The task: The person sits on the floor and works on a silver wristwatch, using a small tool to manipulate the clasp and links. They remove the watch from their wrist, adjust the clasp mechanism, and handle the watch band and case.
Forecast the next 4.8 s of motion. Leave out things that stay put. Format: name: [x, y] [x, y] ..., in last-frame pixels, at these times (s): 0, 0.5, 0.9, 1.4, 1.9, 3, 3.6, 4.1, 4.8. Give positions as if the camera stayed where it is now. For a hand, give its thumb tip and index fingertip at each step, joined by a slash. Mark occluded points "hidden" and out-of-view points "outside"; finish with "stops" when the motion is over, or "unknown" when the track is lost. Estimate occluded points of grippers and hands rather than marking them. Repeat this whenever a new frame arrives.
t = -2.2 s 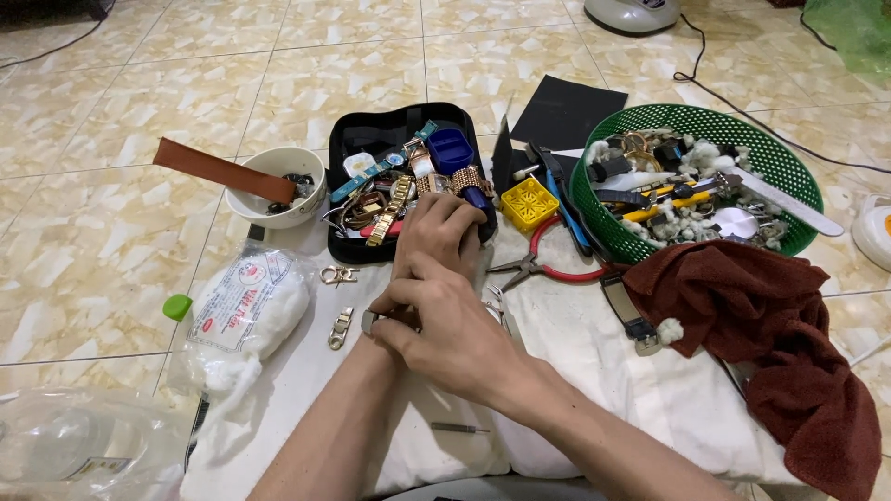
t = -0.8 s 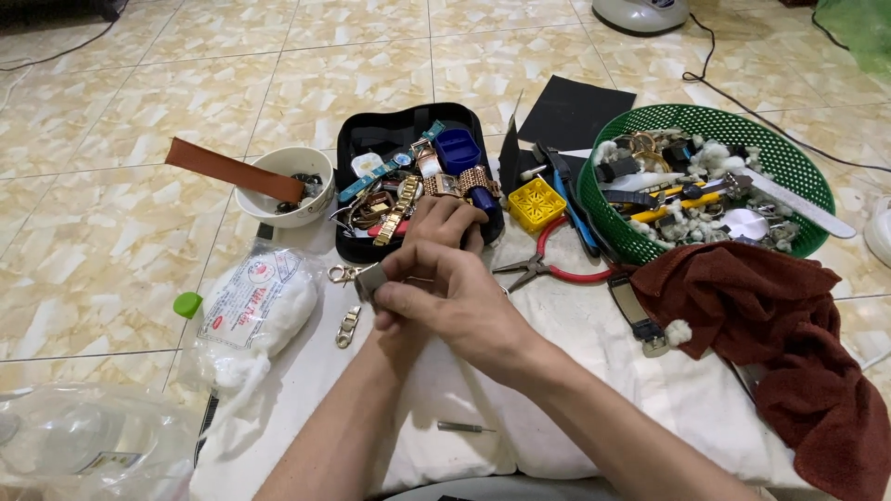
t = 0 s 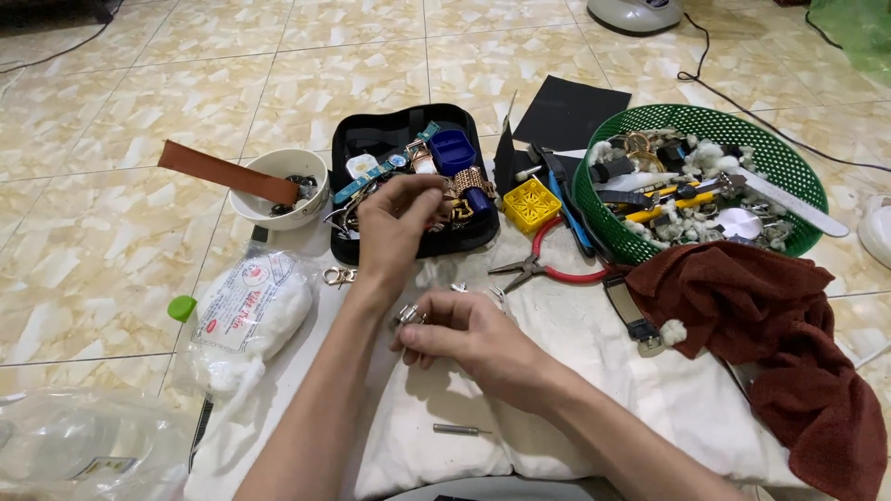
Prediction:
silver metal link watch band: [408, 319] [389, 336] [376, 309] [388, 317] stops
left hand: [438, 197]/[443, 184] [438, 186]/[467, 177] [479, 197]/[497, 196] [485, 204]/[499, 202] [480, 206]/[499, 202] [498, 223]/[513, 214] stops
right hand: [402, 336]/[401, 339] [399, 358]/[383, 349] [381, 314]/[360, 303] [410, 339]/[379, 296] [425, 362]/[388, 318] [411, 354]/[400, 333] [400, 336]/[390, 321] [414, 345]/[407, 335] [404, 338]/[399, 321]

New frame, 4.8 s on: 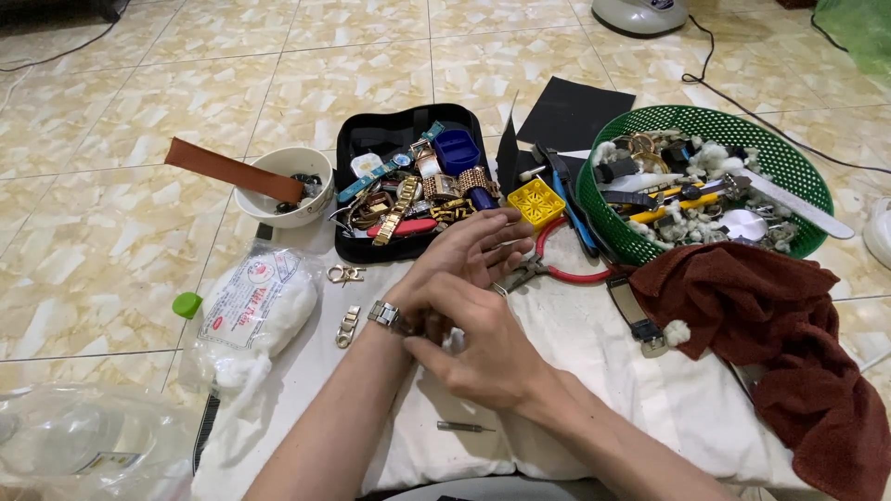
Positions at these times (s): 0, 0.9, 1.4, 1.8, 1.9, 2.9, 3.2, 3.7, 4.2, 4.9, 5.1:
left hand: [501, 215]/[514, 213] [498, 219]/[514, 215] [485, 212]/[506, 207] [487, 210]/[505, 207] [489, 211]/[505, 207] [483, 210]/[503, 206] [486, 210]/[504, 205] [486, 214]/[505, 210] [495, 218]/[514, 217] stops
right hand: [407, 335]/[402, 317] [401, 339]/[392, 324] [430, 345]/[432, 335] [422, 337]/[436, 336] [413, 334]/[424, 334] [429, 353]/[389, 331] [419, 355]/[409, 320] [426, 362]/[420, 345] [399, 338]/[390, 329] [399, 343]/[391, 323] [397, 337]/[386, 321]

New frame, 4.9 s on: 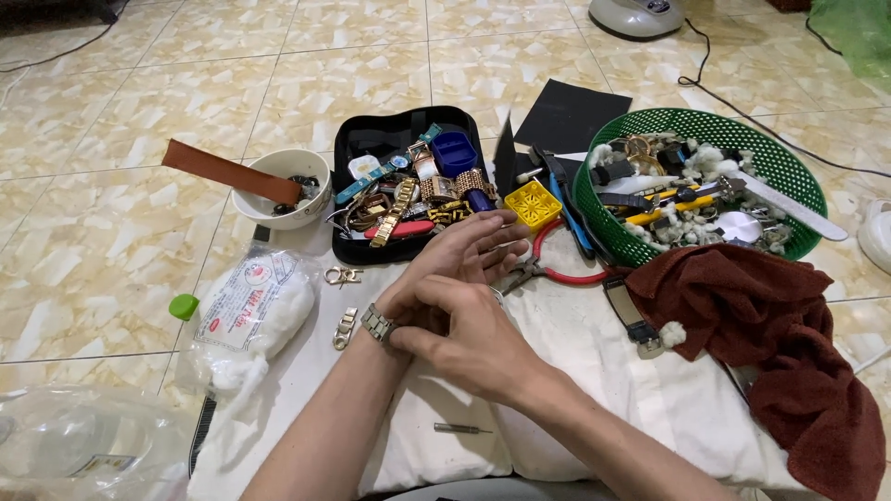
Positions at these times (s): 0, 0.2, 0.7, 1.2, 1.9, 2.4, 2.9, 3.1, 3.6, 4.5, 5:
left hand: [497, 217]/[510, 215] [496, 215]/[509, 213] [480, 208]/[494, 204] [479, 209]/[499, 205] [473, 205]/[495, 200] [487, 212]/[508, 210] [497, 217]/[511, 216] [492, 213]/[507, 211] [489, 213]/[508, 209] [491, 215]/[511, 212] [496, 218]/[514, 216]
right hand: [397, 342]/[389, 323] [396, 336]/[384, 320] [422, 340]/[424, 326] [420, 350]/[410, 322] [430, 362]/[413, 340] [409, 341]/[405, 333] [388, 334]/[385, 325] [391, 343]/[386, 328] [434, 345]/[422, 333] [397, 349]/[387, 312] [401, 345]/[390, 313]

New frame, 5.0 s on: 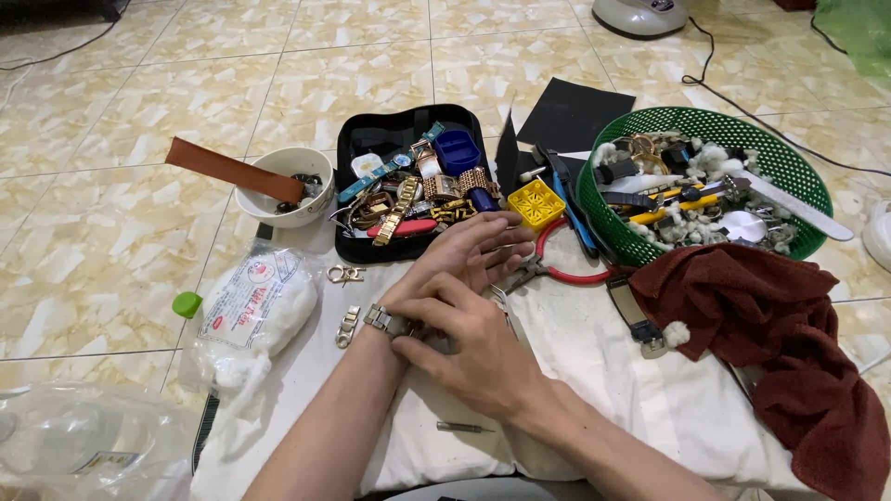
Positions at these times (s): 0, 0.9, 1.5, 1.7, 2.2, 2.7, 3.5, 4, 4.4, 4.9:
silver metal link watch band: [388, 321] [420, 339] [426, 346] [429, 345] [429, 347] [428, 347] [432, 348] [415, 341] [434, 355] [435, 354]
round watch case with white dial: hidden hidden hidden hidden [477, 324] [485, 327] [452, 302] [409, 300] [397, 312] [393, 313]
left hand: [498, 219]/[515, 216] [486, 218]/[487, 209] [499, 233]/[499, 217] [497, 230]/[497, 215] [495, 226]/[497, 212] [486, 218]/[491, 212] [492, 228]/[492, 215] [494, 230]/[497, 219] [501, 234]/[506, 224] [506, 236]/[509, 228]
right hand: [402, 345]/[392, 314] [445, 364]/[440, 342] [454, 379]/[465, 369] [450, 372]/[457, 353] [485, 330]/[488, 340] [485, 354]/[487, 311] [434, 327]/[463, 297] [408, 320]/[420, 296] [403, 316]/[414, 297] [400, 307]/[401, 292]

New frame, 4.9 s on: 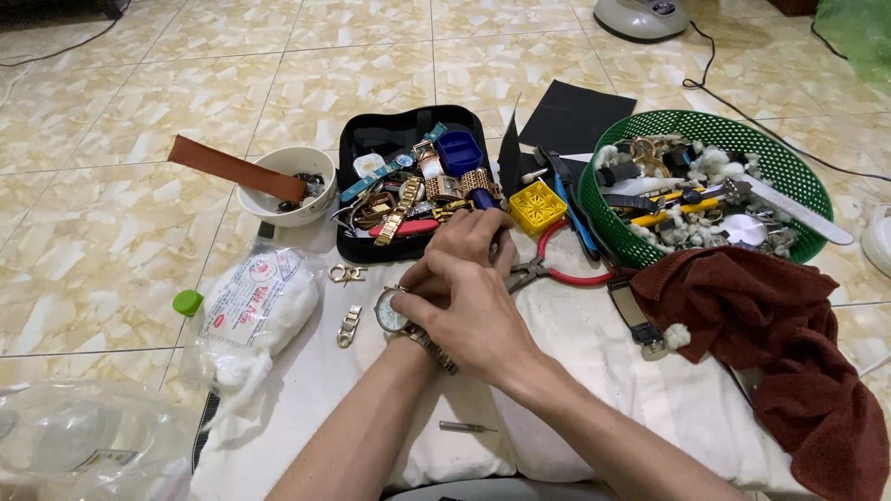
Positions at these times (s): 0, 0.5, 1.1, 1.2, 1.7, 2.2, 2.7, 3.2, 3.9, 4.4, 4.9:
silver metal link watch band: [436, 352] [435, 353] [435, 353] [438, 353] [437, 352] [423, 347] [411, 352] [422, 352] [438, 351] [438, 354] [431, 346]
round watch case with white dial: [394, 310] [396, 315] [401, 318] [403, 320] [402, 318] [403, 320] [395, 329] [391, 337] [425, 313] [420, 331] [413, 324]
left hand: [507, 234]/[510, 226] [504, 239]/[513, 235] [515, 242]/[514, 249] [516, 245]/[515, 252] [518, 244]/[512, 250] [514, 251]/[515, 235] [511, 245]/[513, 236] [512, 246]/[512, 234] [483, 215]/[488, 204] [431, 323]/[451, 295] [417, 324]/[427, 310]
right hand: [402, 305]/[403, 289] [408, 304]/[400, 295] [419, 313]/[406, 295] [423, 312]/[411, 298] [418, 312]/[412, 285] [418, 324]/[405, 292] [424, 340]/[392, 318] [418, 347]/[381, 333] [439, 333]/[424, 284] [439, 346]/[420, 305] [448, 364]/[426, 285]

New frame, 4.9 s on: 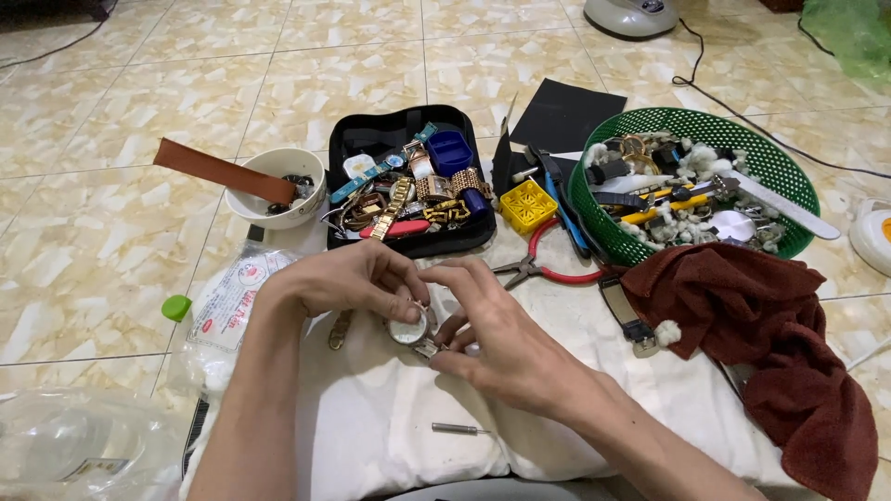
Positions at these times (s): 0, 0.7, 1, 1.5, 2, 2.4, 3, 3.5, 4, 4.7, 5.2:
silver metal link watch band: [426, 347] [414, 327] [418, 327] [414, 329] [415, 327] [416, 326] [415, 324] [416, 325] [425, 324] [425, 324] [416, 333]
round watch case with white dial: [408, 324] [412, 298] [425, 299] [424, 301] [420, 300] [423, 296] [409, 284] [410, 288] [399, 302] stops
left hand: [412, 324]/[422, 310] [420, 291]/[421, 283] [432, 292]/[435, 283] [417, 319]/[436, 280] [422, 307]/[428, 283] [435, 302]/[434, 282] [419, 290]/[423, 269] [414, 295]/[419, 272] [399, 317]/[400, 292] [418, 345]/[423, 322] [396, 298]/[405, 287]
right hand: [443, 364]/[420, 285] [454, 325]/[437, 264] [447, 326]/[452, 282] [448, 317]/[452, 299] [450, 309]/[451, 291] [452, 303]/[453, 288] [454, 309]/[457, 294] [457, 309]/[449, 298] [477, 315]/[466, 291] [523, 272]/[507, 261] [433, 343]/[433, 326]

